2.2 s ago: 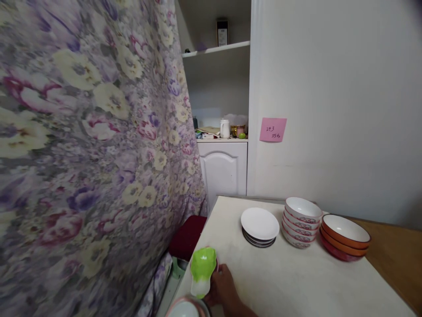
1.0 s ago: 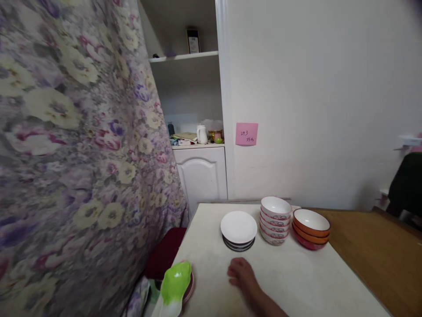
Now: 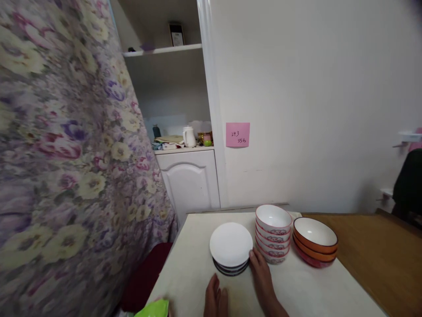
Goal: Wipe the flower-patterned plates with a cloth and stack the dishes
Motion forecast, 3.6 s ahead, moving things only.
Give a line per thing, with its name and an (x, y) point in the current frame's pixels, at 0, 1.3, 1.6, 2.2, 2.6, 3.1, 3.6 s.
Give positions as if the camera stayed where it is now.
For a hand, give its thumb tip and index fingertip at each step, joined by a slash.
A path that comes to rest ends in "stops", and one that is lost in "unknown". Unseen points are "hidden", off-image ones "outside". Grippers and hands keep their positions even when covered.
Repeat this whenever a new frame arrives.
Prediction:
right hand: (251, 252)/(250, 247) (254, 255)/(252, 247) (290, 275)/(284, 271) (252, 252)/(252, 244) (251, 246)/(251, 237) stops

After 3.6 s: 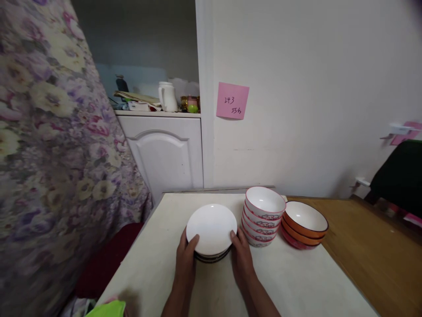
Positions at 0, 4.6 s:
stack of white plates with dark undersides: (212, 232) (177, 264)
left hand: (196, 235)/(191, 222) (242, 238)/(231, 227)
right hand: (232, 232)/(232, 221) (277, 234)/(272, 221)

